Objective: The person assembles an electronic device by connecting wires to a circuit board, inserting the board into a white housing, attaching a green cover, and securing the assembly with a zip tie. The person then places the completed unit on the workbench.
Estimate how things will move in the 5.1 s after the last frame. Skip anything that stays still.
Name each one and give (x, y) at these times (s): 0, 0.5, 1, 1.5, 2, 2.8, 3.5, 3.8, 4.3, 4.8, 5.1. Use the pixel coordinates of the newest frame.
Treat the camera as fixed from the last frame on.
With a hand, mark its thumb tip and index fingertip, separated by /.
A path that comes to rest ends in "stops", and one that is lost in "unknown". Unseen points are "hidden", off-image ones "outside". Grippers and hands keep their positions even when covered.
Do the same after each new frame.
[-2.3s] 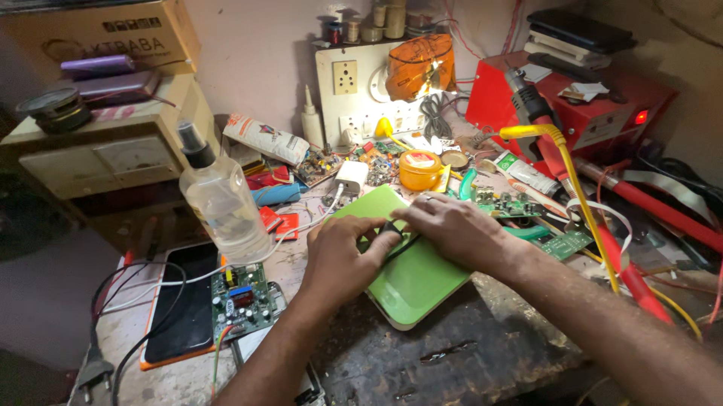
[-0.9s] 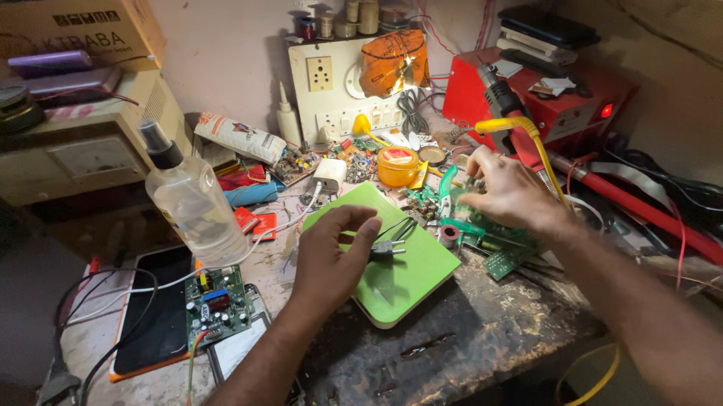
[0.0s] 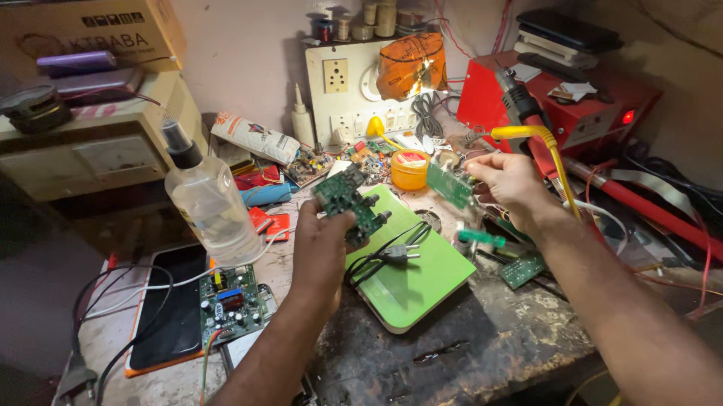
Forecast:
dark green circuit board with connectors: (348, 206) (345, 213) (349, 214) (354, 212) (347, 213) (374, 229) (342, 201) (327, 227) (301, 272) stops
bright green circuit board: (450, 184) (442, 201) (445, 197) (450, 199) (450, 170) (386, 213) (357, 204) hidden hidden hidden hidden
narrow circuit boards joined by ribbon cable: (524, 268) (524, 268) (524, 268) (524, 268) (524, 268) (524, 268) (524, 268) (524, 268) (524, 268) (510, 274) (524, 264)
left hand: (350, 212)/(340, 195) (344, 225)/(345, 198) (342, 201)/(338, 172) (327, 193)/(352, 185) (317, 193)/(355, 194) (338, 193)/(384, 190) (346, 262)/(327, 237) (292, 246)/(276, 212) (410, 257)/(388, 211) (402, 275)/(389, 229) (396, 272)/(388, 229)
right hand: (464, 169)/(460, 172) (458, 179)/(451, 180) (453, 193)/(455, 190) (458, 186)/(459, 168) (451, 155)/(448, 149) (379, 276)/(372, 161) (347, 253)/(331, 161) (293, 314)/(259, 239) (476, 235)/(477, 209) (512, 277)/(506, 259) (521, 249)/(523, 245)

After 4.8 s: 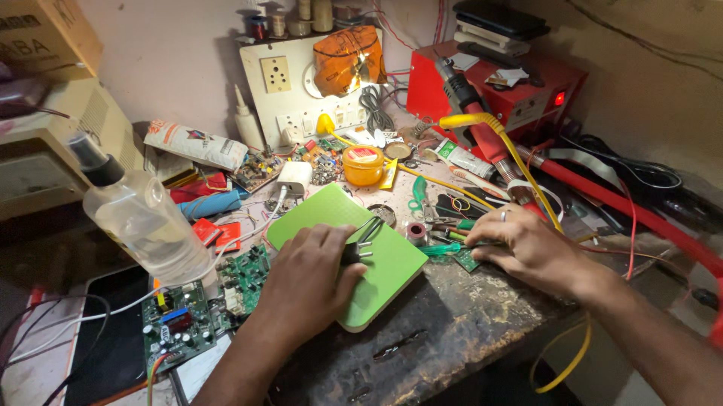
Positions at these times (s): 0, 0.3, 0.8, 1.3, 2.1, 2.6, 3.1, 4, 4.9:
green and white device with black cord: (356, 255) (356, 255) (356, 255) (356, 255) (356, 255) (356, 255) (356, 255) (347, 250) (381, 238)
narrow circuit boards joined by ribbon cable: (470, 257) (483, 247) (497, 244) (544, 167) (603, 153) (587, 164) (685, 280) (269, 233) (237, 302)
left hand: (366, 271)/(349, 227) (359, 269)/(349, 226) (360, 270)/(349, 227) (375, 267)/(349, 214) (379, 279)/(355, 225) (381, 276)/(357, 218) (373, 283)/(325, 170) (267, 234)/(251, 213) (311, 200)/(315, 197)
right hand: (472, 260)/(466, 243) (480, 233)/(481, 228) (500, 219)/(478, 202) (564, 162)/(567, 140) (610, 110)/(654, 66) (629, 109)/(632, 62) (613, 184)/(700, 105) (350, 327)/(375, 217) (404, 346)/(417, 228)

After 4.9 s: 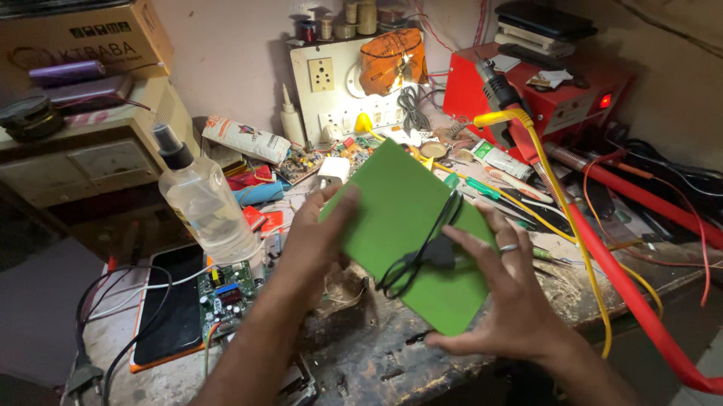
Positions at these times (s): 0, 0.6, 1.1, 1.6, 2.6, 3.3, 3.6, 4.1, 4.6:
green and white device with black cord: (412, 235) (699, 162) outside outside (657, 160) (666, 160) stops
thin red wire leads: (644, 189) (644, 189) (684, 222) (657, 205) hidden (469, 177) (398, 210) (402, 187) (400, 191)
left hand: (347, 195)/(349, 193) (363, 204)/(380, 190) (642, 274)/(699, 251) (664, 282)/(672, 269) unknown
right hand: (431, 341)/(450, 226) outside outside outside (693, 156)/(715, 147) (472, 252)/(451, 250) (502, 255)/(500, 271) (484, 185)/(504, 153) (478, 218)/(475, 195)

